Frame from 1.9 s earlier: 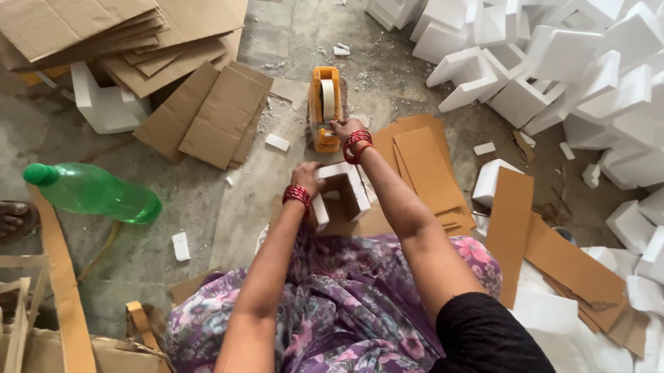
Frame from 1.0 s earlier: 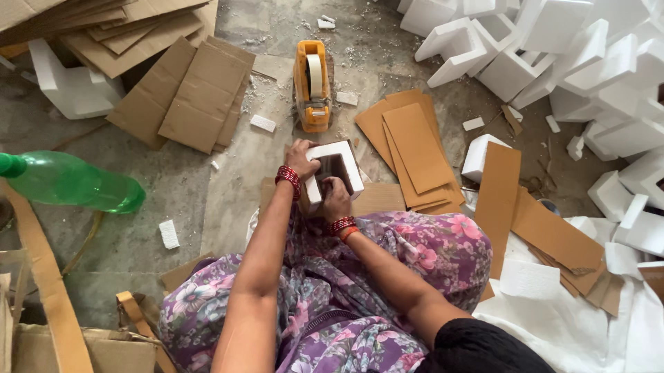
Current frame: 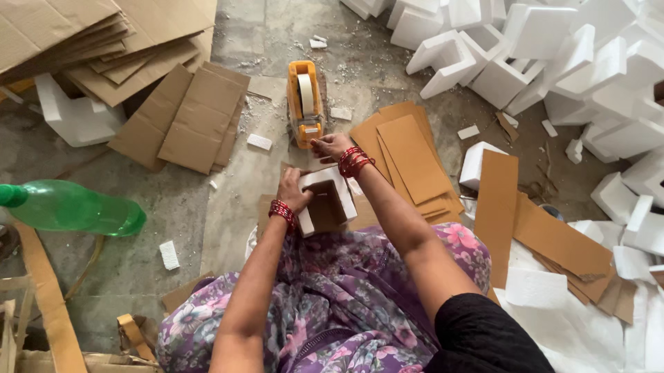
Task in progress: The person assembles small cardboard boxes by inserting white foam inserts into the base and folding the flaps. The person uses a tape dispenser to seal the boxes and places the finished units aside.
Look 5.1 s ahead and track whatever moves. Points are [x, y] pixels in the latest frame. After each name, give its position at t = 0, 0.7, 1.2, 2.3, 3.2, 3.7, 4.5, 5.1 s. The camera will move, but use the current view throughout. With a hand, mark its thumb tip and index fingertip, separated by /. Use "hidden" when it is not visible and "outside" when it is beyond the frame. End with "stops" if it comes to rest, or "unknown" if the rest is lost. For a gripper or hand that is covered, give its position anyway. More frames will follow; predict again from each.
white foam insert wrapped in brown cardboard: [326, 200] [334, 221] [326, 234] [311, 233] hidden hidden hidden hidden
white U-shaped foam insert: [441, 62] [441, 62] [441, 62] [441, 62] [441, 62] [441, 62] [459, 91] [471, 91]
long brown cardboard strip: [361, 212] [361, 212] [361, 212] [361, 212] [361, 212] [361, 212] [326, 204] [308, 219]
left hand: [310, 190]/[307, 172] [319, 216]/[318, 199] [323, 254]/[321, 242] [293, 248]/[280, 235] [260, 219]/[260, 219] [269, 223]/[255, 209] [273, 200]/[258, 184] [251, 216]/[233, 207]
right hand: [313, 138]/[313, 144] [316, 187]/[322, 185] [319, 182]/[323, 158] [298, 233]/[293, 232] [528, 149]/[538, 134] [439, 103]/[437, 82] [454, 105]/[458, 97] [458, 104]/[485, 78]

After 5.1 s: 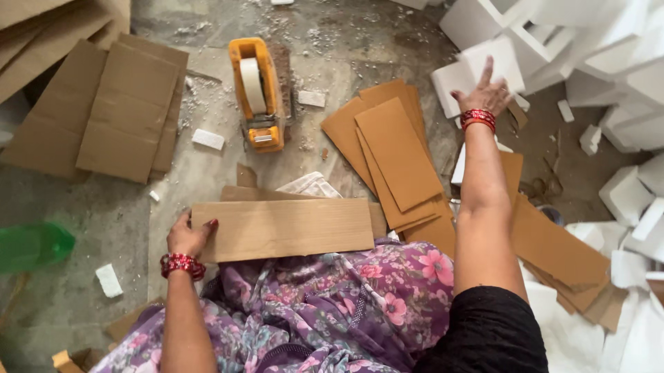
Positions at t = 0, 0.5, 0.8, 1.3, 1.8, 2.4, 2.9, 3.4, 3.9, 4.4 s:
white U-shaped foam insert: [477, 76] [344, 159] [316, 163] [322, 160] [294, 202] [286, 200] [297, 202] [286, 201] [270, 212] [277, 216]
long brown cardboard strip: [282, 228] [280, 216] [278, 216] [275, 216] [324, 219] [324, 212] [340, 202] [292, 244] [279, 251] [289, 247]
left hand: [217, 224]/[197, 213] [213, 215]/[197, 209] [218, 212]/[203, 204] [224, 209]/[208, 203] [242, 204]/[246, 195] [269, 210]/[248, 194] [281, 209]/[257, 194] [278, 218]/[247, 208] [257, 256]/[250, 197] [266, 260]/[260, 195]
right hand: [461, 91]/[496, 61] [372, 175]/[385, 153] [335, 195]/[342, 153] [297, 181]/[309, 163] [251, 218]/[271, 201] [272, 201]/[265, 207] [357, 196]/[372, 196] [309, 215]/[310, 181] [284, 189]/[256, 182] [375, 162]/[404, 125]

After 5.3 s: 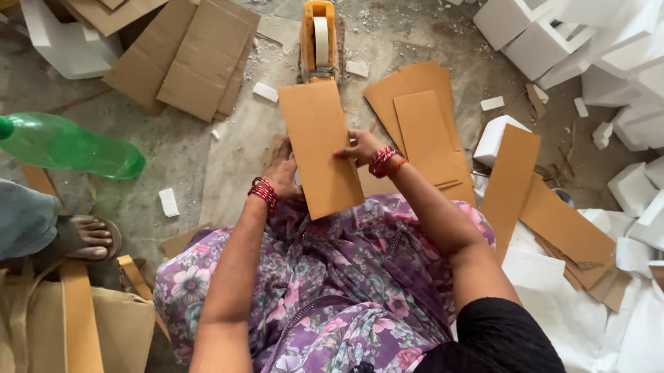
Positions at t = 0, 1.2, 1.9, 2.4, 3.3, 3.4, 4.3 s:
white U-shaped foam insert: [297, 176] [301, 183] [326, 180] [325, 170] [326, 166] [323, 168] [316, 157]
orange-brown cardboard sheet: [321, 148] [323, 146] [323, 157] [324, 165] [325, 166] [322, 168] [314, 154]
left hand: [305, 189]/[304, 141] [304, 157]/[299, 138] [300, 155]/[295, 131] [309, 148]/[303, 144] [317, 150]/[310, 135] [316, 151]/[311, 136] [294, 140]/[306, 123]
right hand: [334, 153]/[333, 142] [335, 153]/[334, 153] [329, 159]/[331, 158] [325, 163]/[339, 161] [344, 132]/[339, 125] [339, 136]/[336, 123] [347, 90]/[348, 85]

